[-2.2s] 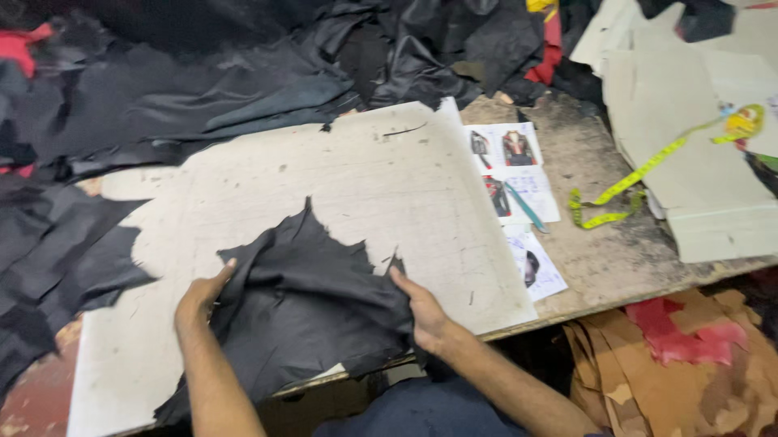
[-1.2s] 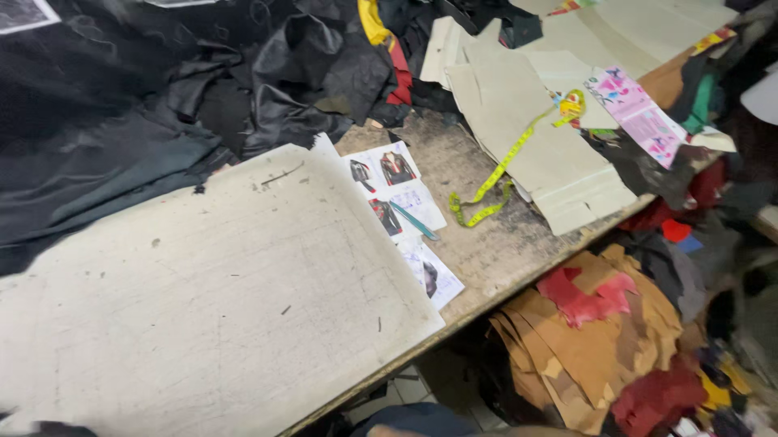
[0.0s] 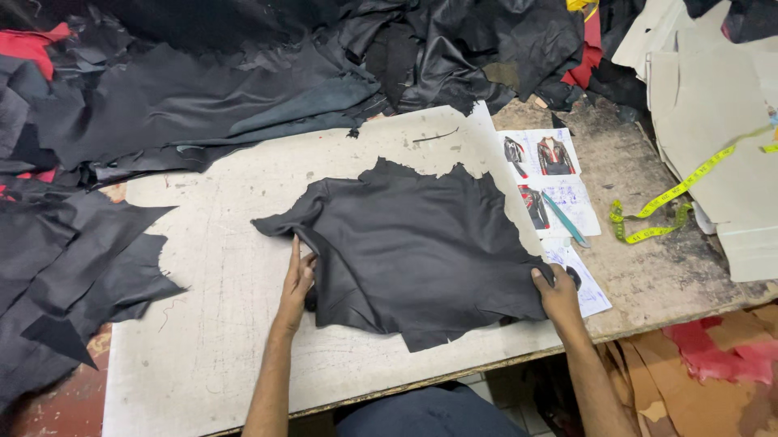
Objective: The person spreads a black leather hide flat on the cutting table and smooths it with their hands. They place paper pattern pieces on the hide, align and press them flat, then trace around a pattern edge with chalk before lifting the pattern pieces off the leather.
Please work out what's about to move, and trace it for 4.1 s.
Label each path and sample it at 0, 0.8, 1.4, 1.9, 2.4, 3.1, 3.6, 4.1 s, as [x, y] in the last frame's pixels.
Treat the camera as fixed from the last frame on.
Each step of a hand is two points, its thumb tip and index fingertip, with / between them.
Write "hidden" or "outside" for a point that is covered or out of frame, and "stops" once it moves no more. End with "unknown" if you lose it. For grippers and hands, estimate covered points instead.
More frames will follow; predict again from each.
black leather hide: [407, 255] [395, 266] [380, 273] [398, 275] [398, 275] [405, 271] [392, 262] [381, 273]
left hand: [315, 267]/[298, 239] [263, 335]/[245, 350] [445, 285]/[448, 249] [493, 338]/[518, 302] [277, 238]/[248, 226] [270, 248]/[261, 253] [263, 243]/[239, 230] [256, 237]/[244, 233]
right hand: [532, 271]/[538, 269] [531, 285]/[545, 275] [544, 297]/[546, 253] [465, 320]/[448, 300] [415, 328]/[395, 282] [325, 302]/[330, 253] [354, 354]/[304, 333] [295, 256]/[269, 227]

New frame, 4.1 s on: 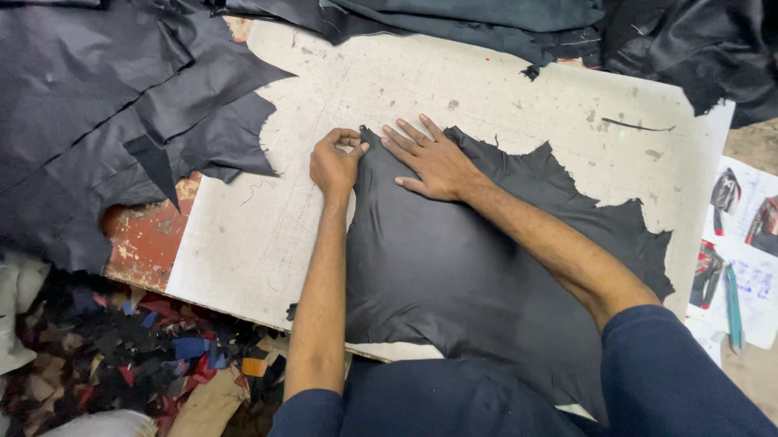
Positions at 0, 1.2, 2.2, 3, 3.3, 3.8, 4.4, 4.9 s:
black leather hide: [486, 261] [503, 285] [503, 285] [503, 285] [503, 285] [505, 285] [495, 273] [483, 261]
left hand: [366, 147]/[355, 137] [445, 326]/[470, 261] [513, 414]/[570, 398] [543, 315]/[562, 309] [586, 355]/[605, 320] [598, 411]/[636, 349] [616, 390]/[630, 324] [598, 388]/[639, 345]
right hand: [398, 189]/[385, 144] [421, 352]/[421, 344] [434, 321]/[444, 267] [627, 400]/[661, 411] [637, 397]/[662, 404] [640, 388]/[653, 396] [631, 405]/[650, 374] [495, 321]/[495, 270]

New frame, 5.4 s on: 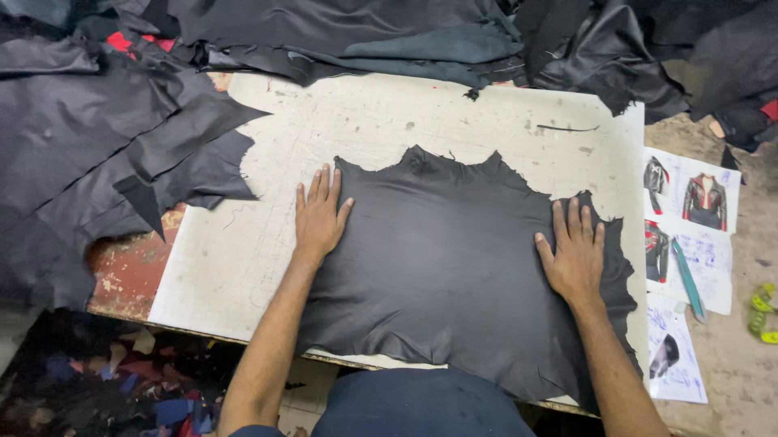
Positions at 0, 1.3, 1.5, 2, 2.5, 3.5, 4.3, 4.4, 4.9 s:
black leather hide: [456, 267] [472, 266] [473, 268] [474, 276] [469, 248] stops
left hand: [353, 201]/[336, 170] [353, 183]/[348, 172] [359, 183]/[342, 159] [359, 179]/[351, 172] [417, 254]/[388, 215] [544, 285]/[523, 242] [680, 370]/[668, 318] [674, 424]/[672, 380] [669, 395]/[668, 371]
right hand: [536, 238]/[559, 203] [388, 379]/[353, 371] [405, 326]/[382, 298] [395, 285]/[361, 253] [369, 218]/[362, 181] [623, 354]/[656, 319] outside outside outside

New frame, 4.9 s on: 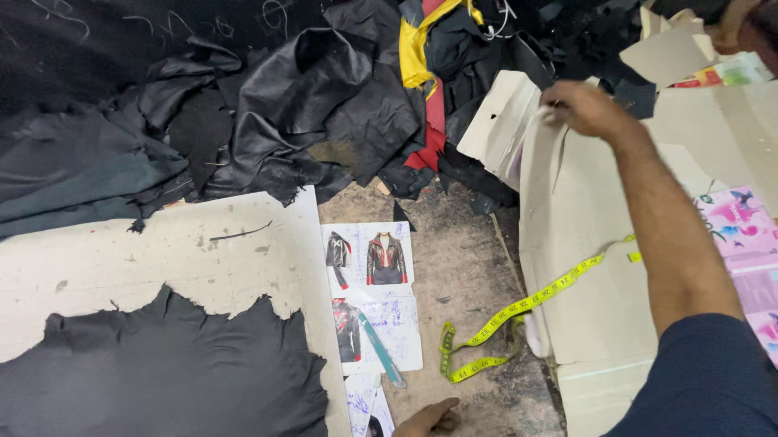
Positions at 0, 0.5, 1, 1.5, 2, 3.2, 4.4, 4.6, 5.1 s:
black leather hide: [164, 376] [164, 376] [164, 376] [164, 376] [164, 376] [164, 376] [188, 409] [188, 414] [182, 407]
large cardboard pattern piece: [596, 255] [411, 193] [176, 314] [220, 344] [233, 322] [305, 334] [291, 343] [287, 343] [286, 351]
left hand: [456, 432]/[458, 401] [312, 301]/[155, 238] outside/[20, 434] outside [102, 434]/[153, 407] outside outside outside outside
right hand: [546, 115]/[540, 98] [280, 197]/[259, 197] [333, 391]/[336, 355] [364, 338]/[368, 327] [338, 309]/[347, 288] outside/[354, 392] outside/[342, 401] stops

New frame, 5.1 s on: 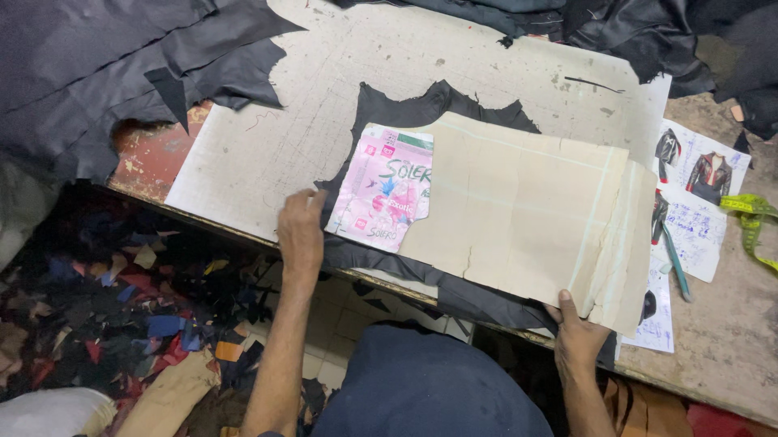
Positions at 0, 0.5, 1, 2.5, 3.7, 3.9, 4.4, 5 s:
large cardboard pattern piece: [525, 218] [512, 219] [504, 219] [501, 220] [500, 222] [502, 221] stops
left hand: [317, 210]/[318, 195] [391, 236]/[373, 198] [403, 247]/[377, 199] [350, 242]/[343, 226] [350, 244]/[335, 228] [350, 244]/[335, 226] [346, 219]/[331, 200] [345, 212]/[332, 197]
right hand: [563, 293]/[598, 276] [553, 294]/[580, 280] [590, 306]/[608, 295] [571, 303]/[623, 289] [570, 304]/[616, 292] [570, 304]/[616, 293] [569, 302]/[617, 292] [598, 302]/[621, 298]

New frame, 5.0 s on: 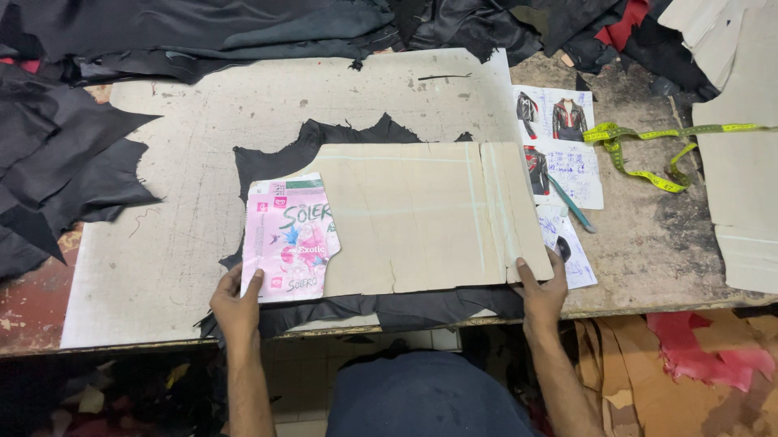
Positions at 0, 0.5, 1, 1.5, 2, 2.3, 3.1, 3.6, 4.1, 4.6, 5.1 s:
large cardboard pattern piece: [413, 218] [420, 215] [418, 216] [420, 207] [420, 201] [454, 123] [484, 244] [476, 237] [468, 240] [454, 240] [441, 225]
small pink cardboard pattern piece: [288, 238] [290, 233] [292, 235] [293, 229] [290, 221] [249, 158] [303, 229] [244, 216] [308, 223] [318, 217] [306, 206]
left hand: [262, 272]/[246, 262] [319, 267]/[285, 233] [280, 260]/[247, 247] [265, 220]/[257, 210] [257, 203]/[251, 188] [209, 170]/[199, 153] [324, 256]/[333, 244] [210, 218]/[204, 209] [323, 246]/[293, 226] [301, 234]/[275, 218] [288, 228]/[262, 212]
right hand: [521, 261]/[540, 249] [525, 214]/[527, 210] [515, 209]/[529, 191] [509, 201]/[519, 182] [515, 187]/[521, 167] [571, 169]/[578, 158] [591, 232]/[592, 226] [579, 206]/[579, 200] [573, 231]/[568, 209] [558, 260]/[574, 221] [545, 247]/[560, 211]

